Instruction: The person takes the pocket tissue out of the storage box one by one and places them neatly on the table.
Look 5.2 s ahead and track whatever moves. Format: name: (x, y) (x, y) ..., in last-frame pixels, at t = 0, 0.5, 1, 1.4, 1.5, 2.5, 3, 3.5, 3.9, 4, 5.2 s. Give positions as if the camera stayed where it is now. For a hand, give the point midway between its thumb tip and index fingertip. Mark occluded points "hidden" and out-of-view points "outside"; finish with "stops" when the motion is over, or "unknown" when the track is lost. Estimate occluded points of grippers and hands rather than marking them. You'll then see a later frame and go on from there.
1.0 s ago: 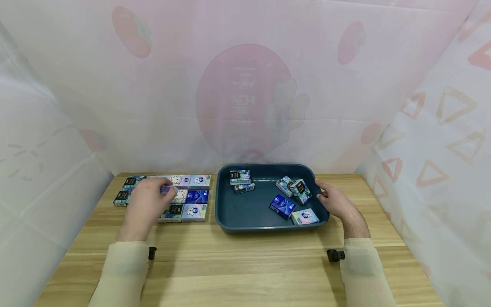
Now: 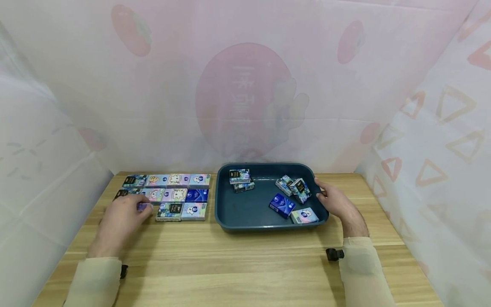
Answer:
left hand: (144, 205) (145, 212) (147, 215) (146, 213) (146, 213) (185, 195) (209, 188) (231, 182) (240, 180) (241, 181) (244, 184)

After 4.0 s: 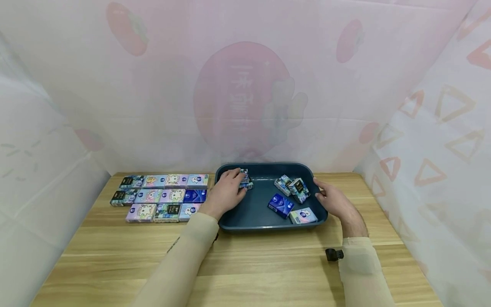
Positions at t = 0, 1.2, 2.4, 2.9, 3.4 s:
blue floral tissue pack with black label: (242, 176) (240, 177) (241, 180) (239, 181) (225, 178)
left hand: (240, 181) (242, 184) (241, 185) (239, 181) (226, 176)

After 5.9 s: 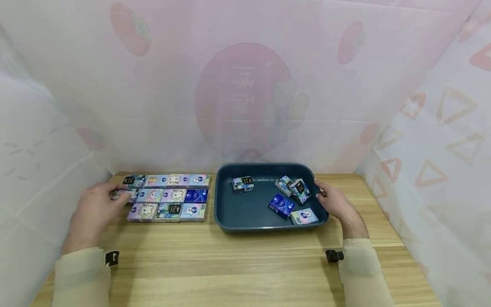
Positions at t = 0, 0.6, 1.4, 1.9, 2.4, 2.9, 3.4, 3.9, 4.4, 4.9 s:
blue floral tissue pack with black label: (120, 194) (116, 207) (114, 212) stops
left hand: (122, 190) (115, 204) (117, 212) (120, 216) (118, 212) (143, 192) (175, 191) (202, 193) (228, 195) (242, 193)

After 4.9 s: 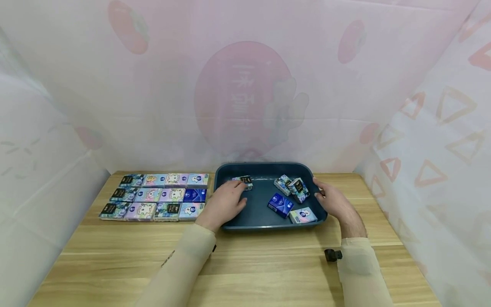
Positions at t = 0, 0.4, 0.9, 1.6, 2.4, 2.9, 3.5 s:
blue floral tissue pack with black label: (242, 182) (242, 182) (243, 183) (243, 192) (235, 191) (215, 187) (184, 186)
left hand: (240, 192) (243, 189) (242, 188) (244, 194) (236, 191) (216, 187) (187, 186)

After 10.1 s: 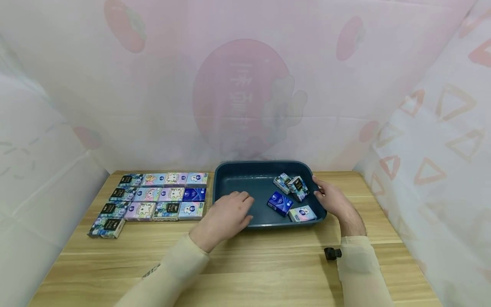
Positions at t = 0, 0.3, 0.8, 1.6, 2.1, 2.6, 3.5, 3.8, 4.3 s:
dark blue tissue pack: (280, 203) (280, 203) (280, 203) (283, 206) (282, 207) (269, 207) (238, 196) (225, 196) (199, 196)
left hand: (246, 210) (259, 209) (273, 207) (279, 207) (277, 204) (267, 207) (237, 197) (224, 196) (199, 196)

